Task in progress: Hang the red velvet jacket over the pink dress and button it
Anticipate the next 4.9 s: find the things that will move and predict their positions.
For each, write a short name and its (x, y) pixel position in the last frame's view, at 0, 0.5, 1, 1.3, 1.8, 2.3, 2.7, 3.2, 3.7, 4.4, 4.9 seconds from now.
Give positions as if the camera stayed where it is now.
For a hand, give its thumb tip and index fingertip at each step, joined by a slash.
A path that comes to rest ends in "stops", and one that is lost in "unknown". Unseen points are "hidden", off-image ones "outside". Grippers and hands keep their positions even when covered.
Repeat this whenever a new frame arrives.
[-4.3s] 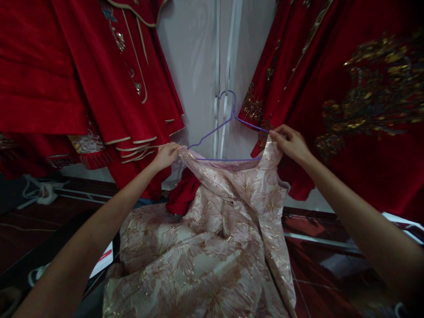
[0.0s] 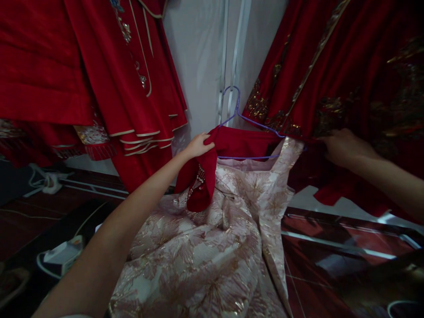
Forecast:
red velvet jacket: (212, 156) (213, 152) (227, 151) (229, 150) (229, 150) (229, 168) (229, 168) (230, 168) (230, 168) (231, 166) (229, 157)
purple wire hanger: (237, 127) (235, 128) (235, 128) (234, 109) stops
left hand: (214, 143)/(212, 145) (211, 142)/(210, 138) (215, 145)/(211, 141) (211, 144)/(207, 141) (216, 157)/(216, 154) (223, 164)/(220, 158) (225, 165)/(227, 162) (233, 164)/(234, 163) (234, 164)/(234, 165) (230, 162)/(231, 163) (236, 171)/(237, 165)
right hand: (325, 148)/(316, 141) (302, 151)/(309, 144) (264, 160)/(261, 158) (238, 169)/(240, 158) (263, 158)/(262, 148) (233, 164)/(233, 154) (235, 162)/(235, 157) (238, 163)/(237, 158) (238, 164)/(239, 157) (249, 191)/(250, 173) (314, 173)/(317, 157)

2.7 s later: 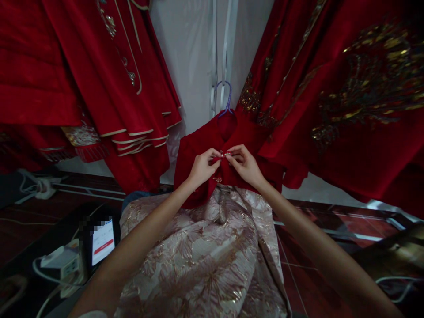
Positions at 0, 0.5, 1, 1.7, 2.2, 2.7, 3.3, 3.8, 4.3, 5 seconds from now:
red velvet jacket: (224, 163) (224, 163) (225, 163) (226, 162) (223, 153) (226, 164) (224, 163) stops
left hand: (220, 161)/(222, 157) (228, 160)/(228, 158) (229, 159)/(229, 160) (224, 157)/(226, 158) (231, 166)/(232, 160) (228, 178)/(231, 167) (202, 170)/(197, 166) (203, 172)/(201, 167) (205, 172)/(204, 166) (204, 172)/(204, 169)
right hand: (229, 157)/(230, 152) (232, 158)/(232, 153) (232, 158)/(233, 152) (244, 185)/(245, 167) (305, 164)/(308, 148) (253, 177)/(250, 173) (220, 181)/(226, 174) (210, 169)/(214, 163) (210, 169)/(212, 163) (209, 167)/(209, 162)

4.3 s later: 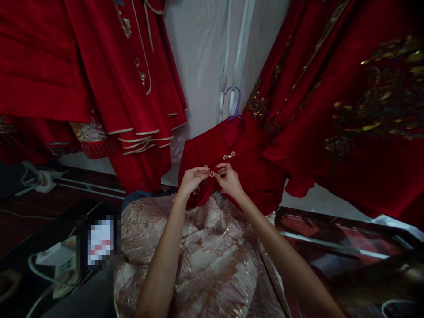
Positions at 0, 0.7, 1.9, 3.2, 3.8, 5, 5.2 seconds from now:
left hand: (211, 176)/(209, 170) (209, 176)/(209, 173) (220, 204)/(213, 194) (219, 202)/(217, 198) (220, 201)/(216, 200) (222, 203)/(216, 199) (224, 203)/(215, 199)
right hand: (215, 174)/(217, 168) (215, 172)/(215, 166) (228, 196)/(232, 196) (227, 195)/(225, 191) (223, 197)/(222, 193) (224, 199)/(225, 195) (224, 199)/(224, 196)

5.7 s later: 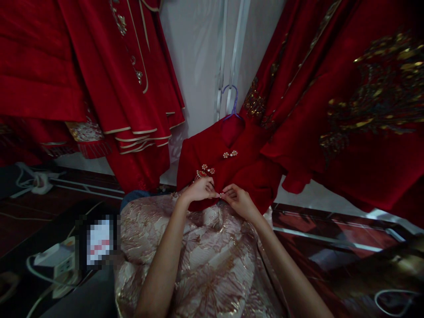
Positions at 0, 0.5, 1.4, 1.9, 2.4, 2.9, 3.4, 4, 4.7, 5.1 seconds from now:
pink brocade dress: (205, 255) (205, 255) (205, 255) (205, 255) (205, 255) (209, 239) (208, 239) (211, 237) (211, 240) (217, 243)
red velvet jacket: (229, 165) (229, 166) (238, 168) (241, 162) (235, 139) (193, 170) stops
purple wire hanger: (233, 108) (233, 108) (233, 108) (233, 108) (233, 108) (233, 108) (233, 108) (233, 108) (233, 108) (236, 127)
left hand: (221, 198)/(215, 189) (209, 171)/(210, 170) (238, 158)/(238, 157) unknown
right hand: (222, 195)/(224, 192) (228, 201)/(228, 197) (267, 208)/(260, 204) (227, 142)/(236, 140) (264, 131)/(273, 137) (278, 129)/(274, 137) (294, 139)/(294, 142) (267, 145)/(266, 144) (306, 141)/(305, 138) (278, 126)/(280, 124)

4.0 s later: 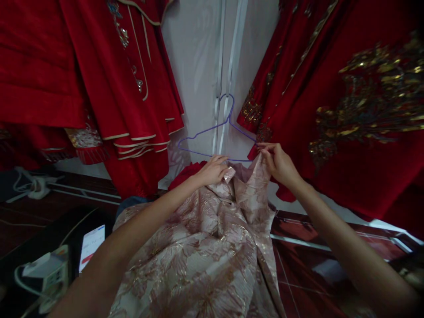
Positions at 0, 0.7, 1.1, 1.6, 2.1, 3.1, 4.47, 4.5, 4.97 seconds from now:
pink brocade dress: (207, 247) (207, 251) (214, 254) (212, 249) (210, 247) (213, 241) (206, 253) stops
red velvet jacket: (187, 175) (187, 175) (187, 175) (187, 175) (187, 175) (183, 188) (201, 173) (201, 174) (193, 170)
left hand: (228, 171)/(227, 173) (226, 174)/(227, 176) (242, 175)/(245, 175) (180, 154)/(179, 157) (178, 153)/(179, 156) (197, 170)/(197, 166) (220, 129)/(218, 134) (217, 132)/(215, 137) (204, 138)/(202, 140)
right hand: (263, 152)/(262, 151) (302, 148)/(301, 146) (274, 134)/(276, 131) (270, 132)/(270, 128) (269, 132)/(269, 128) (267, 133)/(266, 134) (254, 141)/(259, 143) (251, 141)/(256, 143) (228, 153)/(228, 158)

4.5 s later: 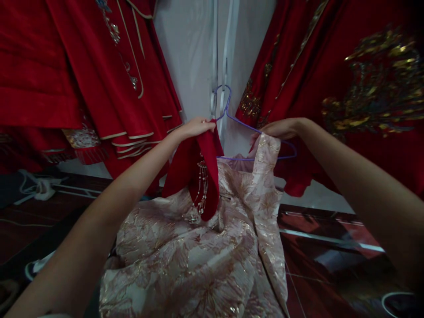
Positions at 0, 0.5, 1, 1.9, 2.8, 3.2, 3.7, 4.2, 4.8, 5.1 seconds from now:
red velvet jacket: (197, 170) (189, 165) (185, 164) (206, 157) (206, 157) (206, 158) (216, 157) (219, 168) stops
purple wire hanger: (227, 128) (222, 127) (218, 128) hidden (224, 128) (223, 129) (219, 112) stops
left hand: (214, 127)/(212, 132) (201, 134)/(199, 136) (200, 131)/(199, 133) unknown
right hand: (249, 135)/(254, 137) (226, 148)/(226, 153) (222, 145)/(223, 153) (289, 138)/(285, 132) (312, 137)/(308, 133) (290, 141)/(297, 141) (230, 151)/(231, 158) (228, 156)/(231, 159) stops

